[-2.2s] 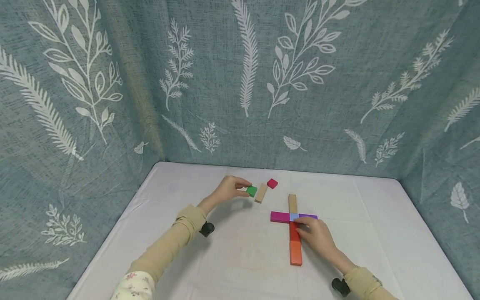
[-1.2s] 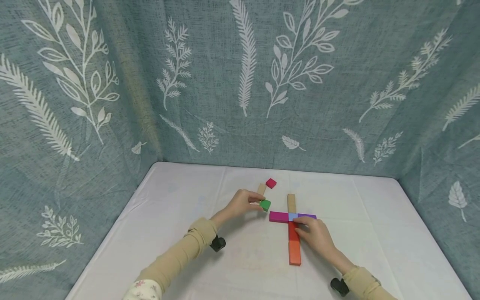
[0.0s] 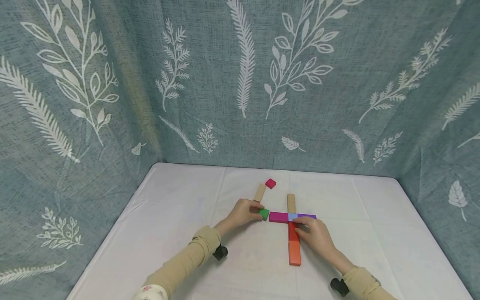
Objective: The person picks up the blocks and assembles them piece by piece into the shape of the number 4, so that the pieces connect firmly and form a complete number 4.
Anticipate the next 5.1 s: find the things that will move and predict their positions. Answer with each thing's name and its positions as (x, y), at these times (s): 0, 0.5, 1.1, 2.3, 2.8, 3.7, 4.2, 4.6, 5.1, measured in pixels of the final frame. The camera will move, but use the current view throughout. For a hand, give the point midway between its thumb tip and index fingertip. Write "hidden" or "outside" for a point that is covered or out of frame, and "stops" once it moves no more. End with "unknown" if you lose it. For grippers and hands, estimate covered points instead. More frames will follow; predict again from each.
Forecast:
left hand: (254, 211) (254, 212) (254, 212) (254, 211) (254, 211) (250, 193) (249, 187) (249, 192) (250, 194)

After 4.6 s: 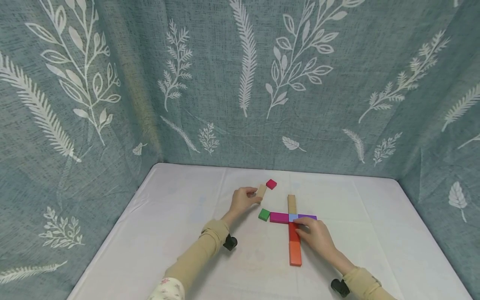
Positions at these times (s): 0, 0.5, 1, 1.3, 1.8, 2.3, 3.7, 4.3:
long plain wooden block: (260, 193) (261, 193) (261, 193) (261, 193) (259, 194) (262, 190) (274, 183) (272, 197)
left hand: (250, 192) (251, 194) (249, 195) (248, 195) (247, 194) (251, 190) (263, 184) (262, 197)

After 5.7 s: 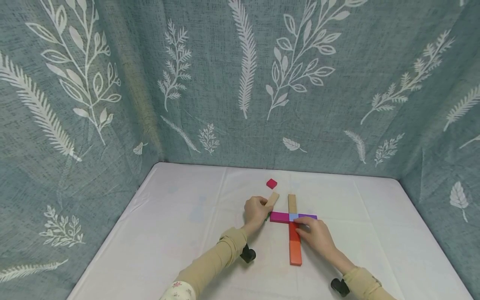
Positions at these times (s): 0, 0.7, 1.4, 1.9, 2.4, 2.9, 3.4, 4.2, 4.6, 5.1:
left hand: (260, 203) (259, 203) (256, 191) (253, 180) (255, 174) (257, 179) (260, 185) (262, 185) (259, 184) (258, 175)

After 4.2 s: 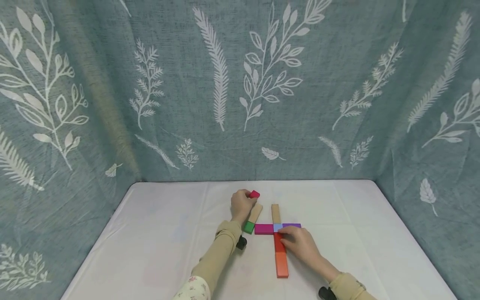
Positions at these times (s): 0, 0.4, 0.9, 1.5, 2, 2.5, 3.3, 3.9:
small crimson square block: (254, 195) (253, 194) (250, 185) (255, 178) (257, 182) (261, 190) (262, 199) (260, 201)
left hand: (245, 195) (242, 195) (240, 185) (244, 178) (246, 180) (250, 187) (252, 196) (250, 197)

